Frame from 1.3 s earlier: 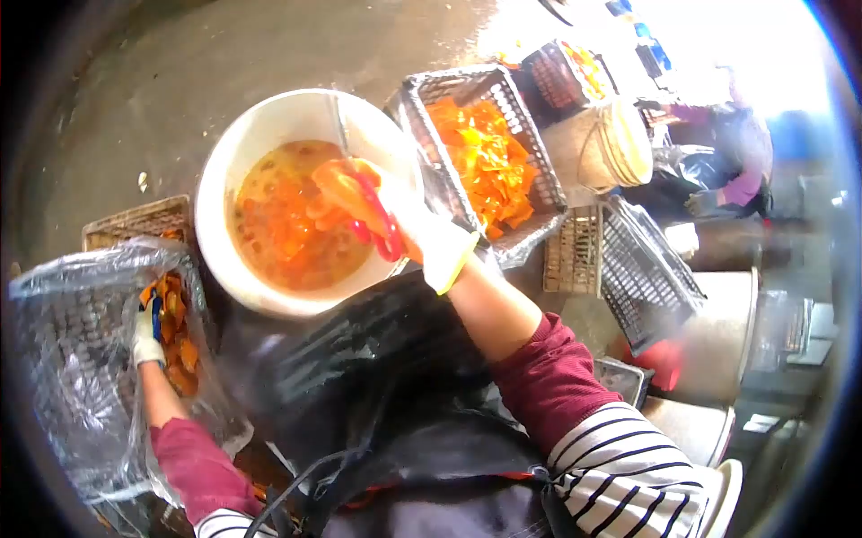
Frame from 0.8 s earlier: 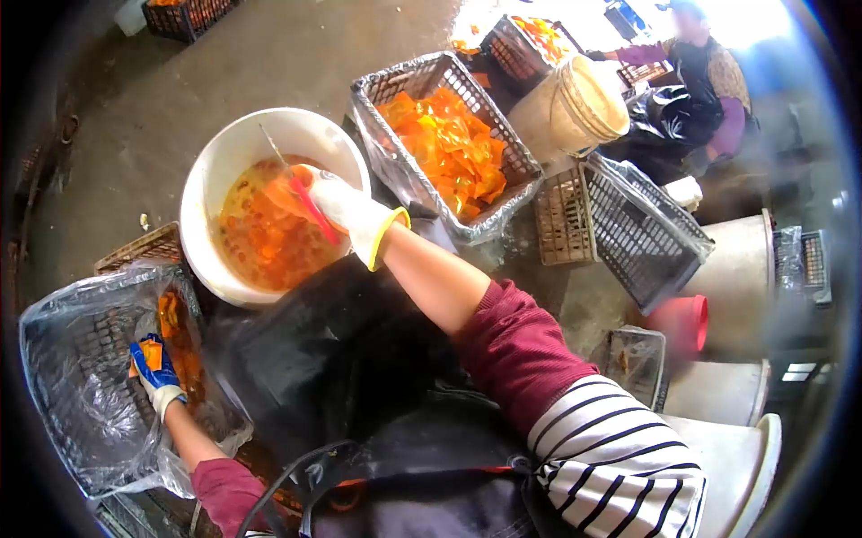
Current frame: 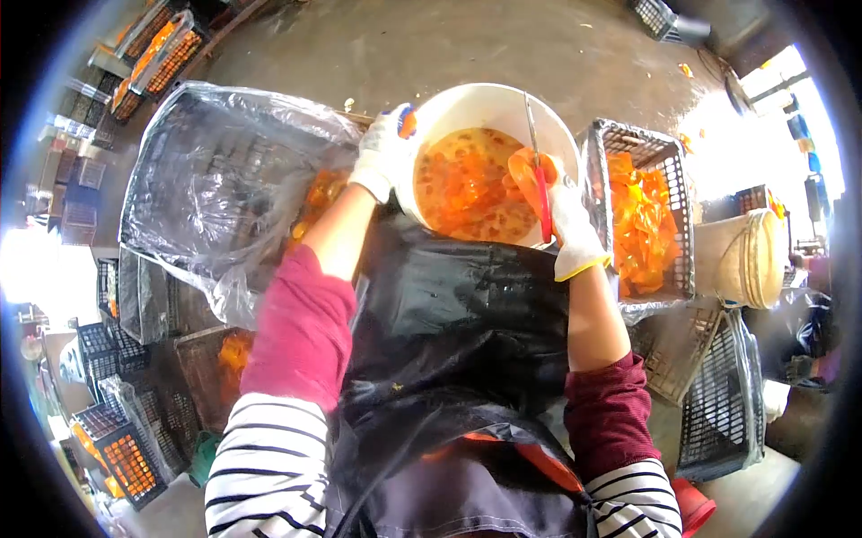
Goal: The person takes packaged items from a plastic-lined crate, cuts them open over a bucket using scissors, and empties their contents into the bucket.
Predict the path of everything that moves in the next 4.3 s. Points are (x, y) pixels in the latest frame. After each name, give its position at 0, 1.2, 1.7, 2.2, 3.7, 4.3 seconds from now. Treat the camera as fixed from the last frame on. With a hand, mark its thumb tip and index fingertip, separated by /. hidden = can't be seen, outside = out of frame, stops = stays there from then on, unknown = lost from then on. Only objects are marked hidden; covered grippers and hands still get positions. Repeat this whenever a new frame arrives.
red-handled scissors: (539, 171) (509, 193) (513, 191) (515, 193) (607, 193) (561, 178)
orange plastic packet: (407, 125) (473, 129) (482, 130) (487, 136) hidden hidden
left hand: (409, 131)/(402, 106) (452, 105)/(469, 101) (486, 143)/(480, 120) (488, 156)/(479, 132) (366, 153)/(366, 136) (337, 236)/(335, 233)
right hand: (528, 171)/(525, 160) (489, 195)/(493, 183) (501, 183)/(502, 176) (503, 188)/(499, 182) (651, 180)/(618, 161) (589, 139)/(553, 130)

